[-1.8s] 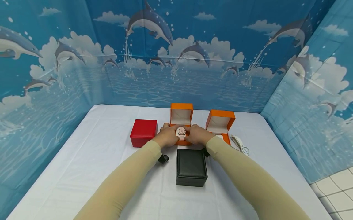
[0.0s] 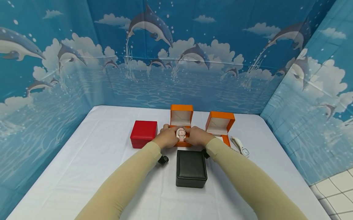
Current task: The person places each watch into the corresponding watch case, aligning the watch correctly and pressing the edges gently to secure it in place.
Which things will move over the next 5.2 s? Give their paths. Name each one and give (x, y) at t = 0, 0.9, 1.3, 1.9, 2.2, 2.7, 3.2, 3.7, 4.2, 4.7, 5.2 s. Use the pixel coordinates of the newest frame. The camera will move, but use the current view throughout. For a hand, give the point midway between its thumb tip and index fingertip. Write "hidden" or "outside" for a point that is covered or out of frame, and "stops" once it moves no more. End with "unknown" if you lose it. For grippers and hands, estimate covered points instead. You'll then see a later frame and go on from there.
left hand: (185, 132) (185, 133) (185, 133) (185, 133) (185, 133) (184, 129) (179, 111) (178, 105) (179, 106) stops
right hand: (189, 134) (189, 134) (189, 134) (189, 133) (189, 134) (189, 133) (192, 114) (197, 102) (194, 109) (194, 112) (194, 113)

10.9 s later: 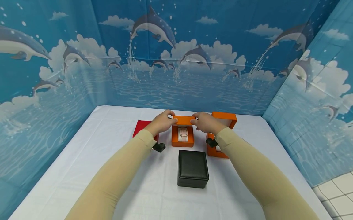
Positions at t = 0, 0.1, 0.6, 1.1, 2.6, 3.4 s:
left hand: (182, 118) (182, 118) (182, 119) (182, 120) (182, 125) (181, 133)
right hand: (196, 119) (196, 119) (196, 120) (196, 121) (196, 127) (196, 137)

